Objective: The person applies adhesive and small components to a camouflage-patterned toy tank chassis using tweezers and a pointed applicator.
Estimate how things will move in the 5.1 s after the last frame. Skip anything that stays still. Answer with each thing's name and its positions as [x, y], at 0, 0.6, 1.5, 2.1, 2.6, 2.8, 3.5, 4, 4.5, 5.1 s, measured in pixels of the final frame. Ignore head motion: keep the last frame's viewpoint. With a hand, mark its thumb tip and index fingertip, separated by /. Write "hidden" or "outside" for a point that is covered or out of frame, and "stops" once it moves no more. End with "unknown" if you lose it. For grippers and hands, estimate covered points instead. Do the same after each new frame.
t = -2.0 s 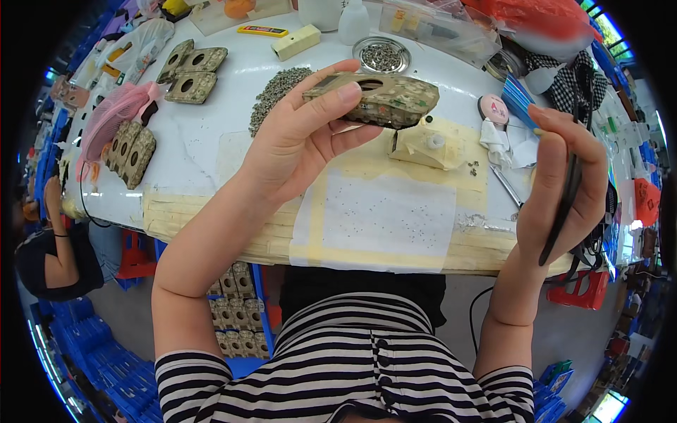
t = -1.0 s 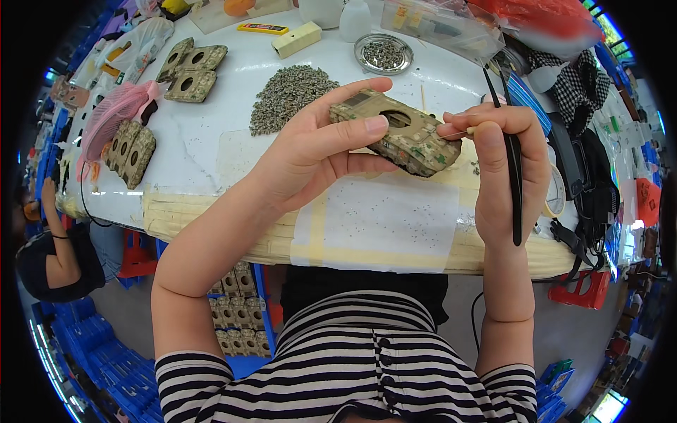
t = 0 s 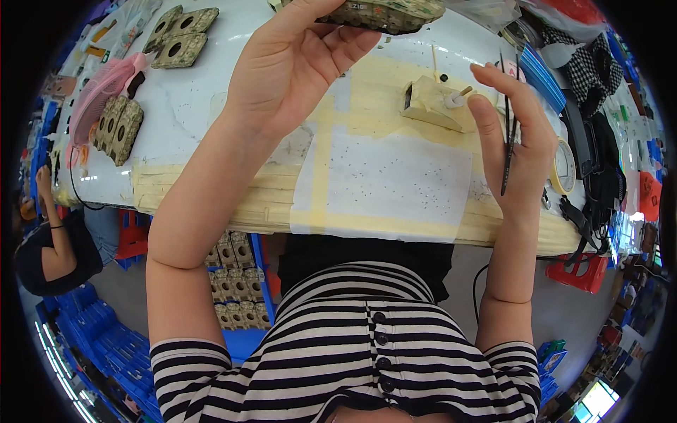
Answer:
camouflage toy tank chassis: [370, 11] [352, 12] [339, 21] [351, 39] [355, 42] [356, 43] [359, 43] [358, 44] [359, 45] [354, 41]
black tweezers: [510, 129] [505, 168] [444, 190] [435, 171] [437, 170] [436, 168] [393, 265] [388, 262] [410, 253] [444, 237]
left hand: outside outside outside [302, 10]/[347, 7] [309, 9]/[357, 10] [306, 11]/[355, 11] [309, 11]/[352, 14] [309, 14]/[350, 18] [310, 14]/[350, 18] [315, 13]/[355, 14]
right hand: [470, 95]/[483, 80] [521, 235]/[463, 117] [396, 198]/[397, 180] [392, 185]/[394, 183] [392, 186]/[394, 185] [394, 183]/[395, 184] [365, 232]/[373, 225] [366, 226]/[373, 222] unknown

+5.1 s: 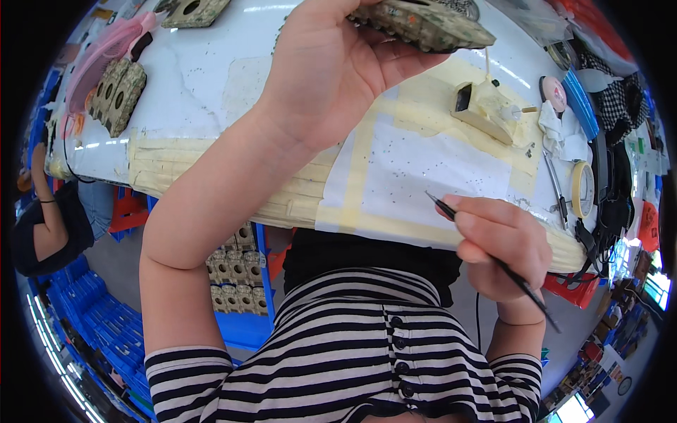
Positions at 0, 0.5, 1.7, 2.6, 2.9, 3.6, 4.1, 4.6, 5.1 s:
camouflage toy tank chassis: [423, 23] [450, 56] [454, 66] [452, 64] [453, 64] [453, 64] [453, 65] [453, 61] [452, 58]
black tweezers: [492, 257] [604, 174] [581, 153] stops
left hand: outside [414, 14]/[452, 25] [427, 25]/[458, 30] [431, 27]/[432, 13] [436, 28]/[443, 17] unknown
right hand: [441, 256]/[461, 221] [611, 171]/[575, 141] [550, 131]/[541, 115] [549, 134]/[540, 118] stops

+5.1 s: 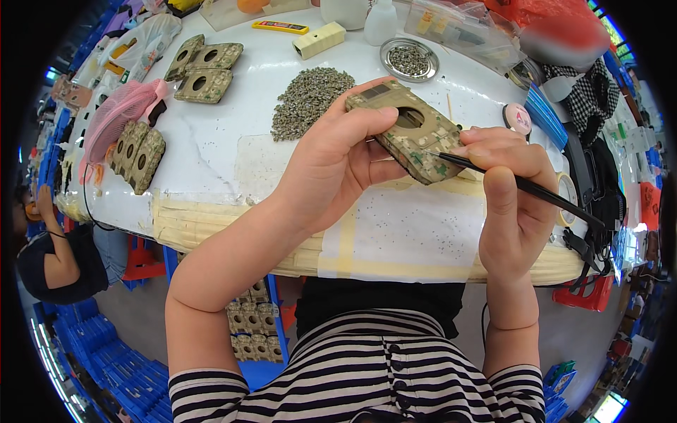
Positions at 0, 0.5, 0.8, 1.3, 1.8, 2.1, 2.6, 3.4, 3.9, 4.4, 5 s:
camouflage toy tank chassis: [408, 124] [407, 121] [404, 121] [406, 130] [414, 141] [418, 150] [420, 152] [401, 133] stops
black tweezers: [514, 181] [573, 193] [524, 191] [523, 193] [563, 216] [530, 190] [524, 189] [509, 187] [507, 259] [508, 245] [508, 245]
needle applicator with wooden handle: hidden [482, 148] [482, 148] [483, 155] [525, 163] [477, 159] [469, 160] [482, 150] stops
right hand: [482, 172]/[475, 162] [561, 177]/[546, 154] [501, 148]/[509, 140] [494, 150]/[503, 147] [522, 165]/[530, 159] [488, 154]/[487, 150] [482, 151]/[480, 149] [489, 151]/[500, 142] [483, 259]/[494, 234] [483, 241]/[484, 240] [483, 241]/[483, 241]

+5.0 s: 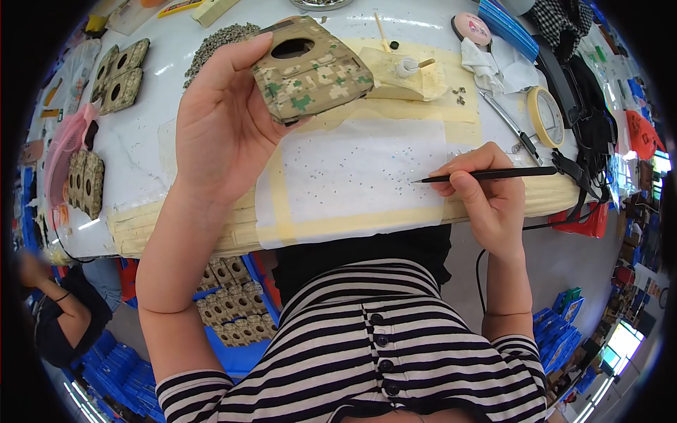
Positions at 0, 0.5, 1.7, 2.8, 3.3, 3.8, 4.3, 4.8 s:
camouflage toy tank chassis: [309, 70] [312, 67] [330, 75] [333, 77] stops
black tweezers: [486, 174] [528, 153] [476, 4] [456, 19] [459, 23] [458, 23] [457, 22] [551, 13]
left hand: [246, 40]/[306, 32] [252, 39]/[307, 31] [276, 27]/[337, 41] [278, 31]/[340, 45] [280, 30]/[337, 45] unknown
right hand: [452, 173]/[453, 174] [505, 145]/[498, 144] [411, 1]/[402, 14] [378, 32]/[382, 31] [377, 37]/[382, 33] unknown

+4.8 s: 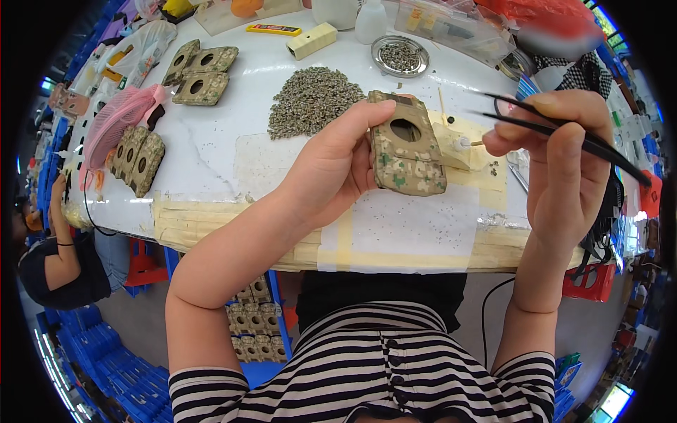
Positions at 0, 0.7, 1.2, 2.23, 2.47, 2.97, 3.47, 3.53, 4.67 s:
camouflage toy tank chassis: [406, 144] [400, 148] [405, 149] [403, 151] [400, 146] [390, 141] [382, 132] stops
black tweezers: [563, 131] [513, 175] [544, 196] [549, 179] [518, 182] [512, 246] [505, 221] stops
needle applicator with wooden handle: [474, 144] [474, 141] [496, 166] [508, 142] [484, 139] [469, 145] stops
left hand: [380, 101]/[412, 110] [379, 106]/[410, 106] [382, 109]/[415, 116] [380, 109]/[413, 115] [374, 104]/[409, 112] [361, 98]/[404, 106] [360, 90]/[399, 96] stops
right hand: [559, 127]/[529, 102] [485, 145]/[491, 137] [504, 166]/[507, 154] [516, 143]/[515, 138] [495, 140]/[502, 137] [491, 245]/[496, 224] [480, 228]/[478, 226] stops

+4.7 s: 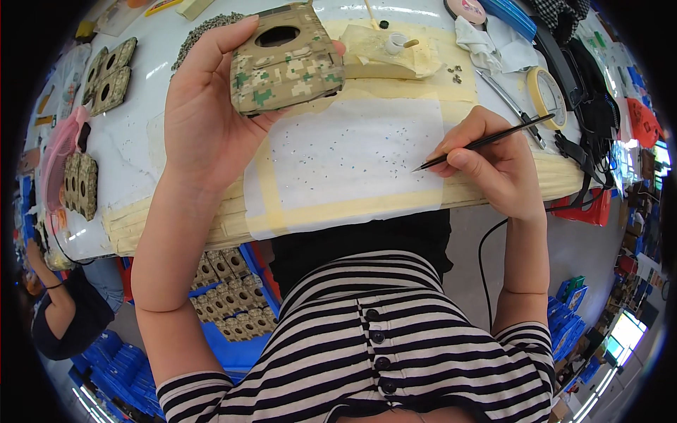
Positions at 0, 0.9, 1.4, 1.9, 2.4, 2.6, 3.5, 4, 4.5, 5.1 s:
camouflage toy tank chassis: [285, 58] [304, 61] [304, 59] [306, 60] [306, 60] [305, 60] [304, 59] [306, 60] [306, 55] [299, 57]
black tweezers: [483, 142] outside outside [456, 2] [456, 5] [456, 5] [459, 10] [460, 14] [490, 16] [474, 27]
left hand: [237, 23]/[303, 13] [249, 25]/[311, 21] [253, 21]/[310, 20] stops
right hand: [451, 151]/[452, 152] [382, 5]/[381, 4] [377, 13]/[376, 14] [370, 18]/[371, 16] [371, 24]/[372, 17] [369, 23]/[374, 16] [372, 27]/[373, 19] [371, 31]/[368, 23] [377, 34]/[390, 12] [368, 53]/[384, 26]

